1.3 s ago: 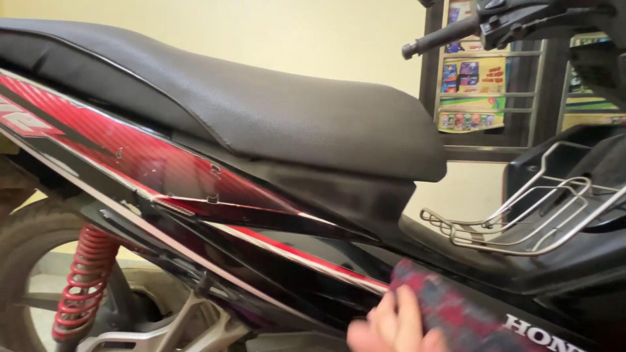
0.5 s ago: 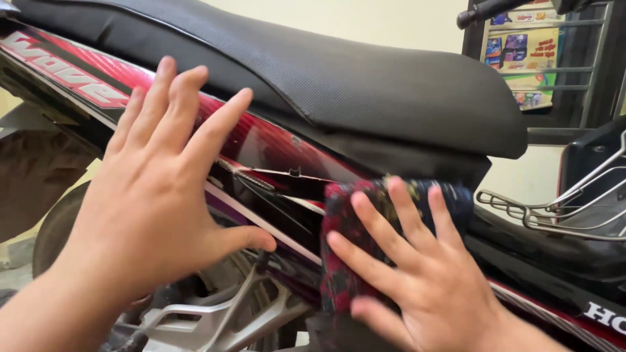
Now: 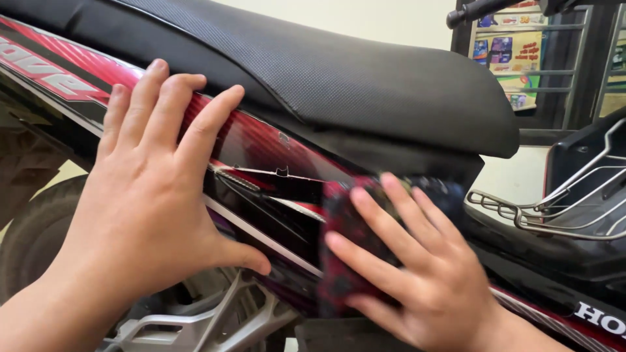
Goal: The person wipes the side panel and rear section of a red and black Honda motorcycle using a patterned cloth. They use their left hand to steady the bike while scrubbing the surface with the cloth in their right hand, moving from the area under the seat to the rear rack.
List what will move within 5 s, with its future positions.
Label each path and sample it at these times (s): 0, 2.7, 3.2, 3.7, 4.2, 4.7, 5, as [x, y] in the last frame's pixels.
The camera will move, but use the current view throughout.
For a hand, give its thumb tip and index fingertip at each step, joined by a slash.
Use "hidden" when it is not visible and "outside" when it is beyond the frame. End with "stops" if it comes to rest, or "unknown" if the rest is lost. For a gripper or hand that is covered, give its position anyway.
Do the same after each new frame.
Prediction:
red and dark blue patterned cloth: [389, 240] [403, 212] [405, 206] [392, 208] [391, 205] [377, 216] [332, 192]
left hand: [261, 278]/[234, 91] [459, 268]/[457, 198] [466, 266]/[457, 192] [446, 280]/[454, 201] [456, 274]/[456, 202] [464, 253]/[445, 204] [391, 225]/[359, 170]
right hand: [339, 295]/[327, 238] [608, 319]/[612, 282] [519, 259]/[521, 220] [522, 258]/[523, 220] [521, 255]/[525, 219] stops

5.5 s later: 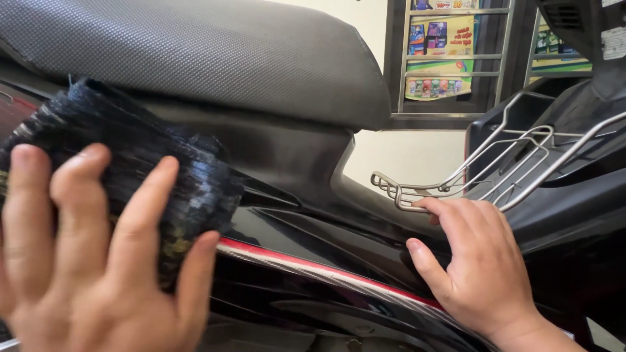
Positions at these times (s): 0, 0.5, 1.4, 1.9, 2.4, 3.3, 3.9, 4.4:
red and dark blue patterned cloth: [112, 191] [136, 210] [149, 206] [152, 197] [140, 195] [129, 195] [139, 208] [197, 206]
left hand: [211, 226]/[167, 165] [227, 273]/[221, 174] [211, 299]/[245, 203] [229, 282]/[251, 189] [238, 260]/[239, 173] [237, 237]/[200, 160] [254, 214]/[206, 158] [277, 280]/[296, 202]

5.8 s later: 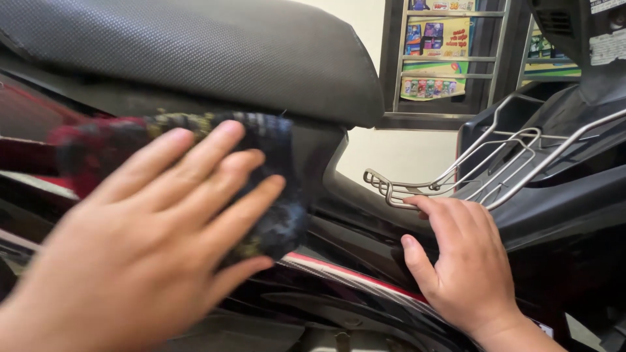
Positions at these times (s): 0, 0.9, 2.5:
red and dark blue patterned cloth: [186, 191] [127, 186] [226, 221]
left hand: [274, 264]/[275, 178] [213, 223]/[186, 158] [271, 271]/[301, 212]
right hand: [407, 239]/[408, 203] [407, 237]/[408, 202] [412, 310]/[429, 246]

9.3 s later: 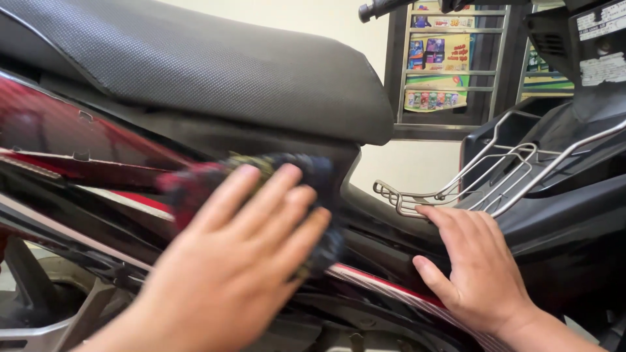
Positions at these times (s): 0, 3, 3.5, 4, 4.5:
red and dark blue patterned cloth: [254, 219] [159, 190] [179, 193] [170, 192] [162, 186]
left hand: [297, 278]/[320, 213] [209, 261]/[251, 192] [230, 254]/[262, 189] [223, 257]/[258, 193] [222, 252]/[253, 187]

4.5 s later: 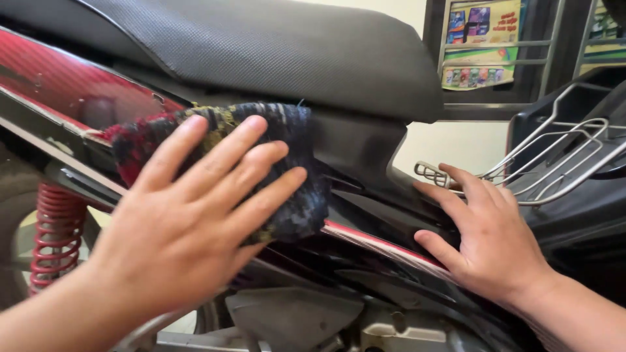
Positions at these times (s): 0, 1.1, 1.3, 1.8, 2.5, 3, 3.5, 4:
red and dark blue patterned cloth: [223, 174] [297, 178] [289, 186] [290, 187] [274, 173] [287, 172] [271, 172] [285, 204]
left hand: [277, 237]/[308, 176] [352, 239]/[366, 179] [322, 253]/[356, 190] [335, 245]/[358, 186] [337, 236]/[353, 173] [351, 235]/[361, 168] [345, 231]/[347, 169] [353, 237]/[351, 184]

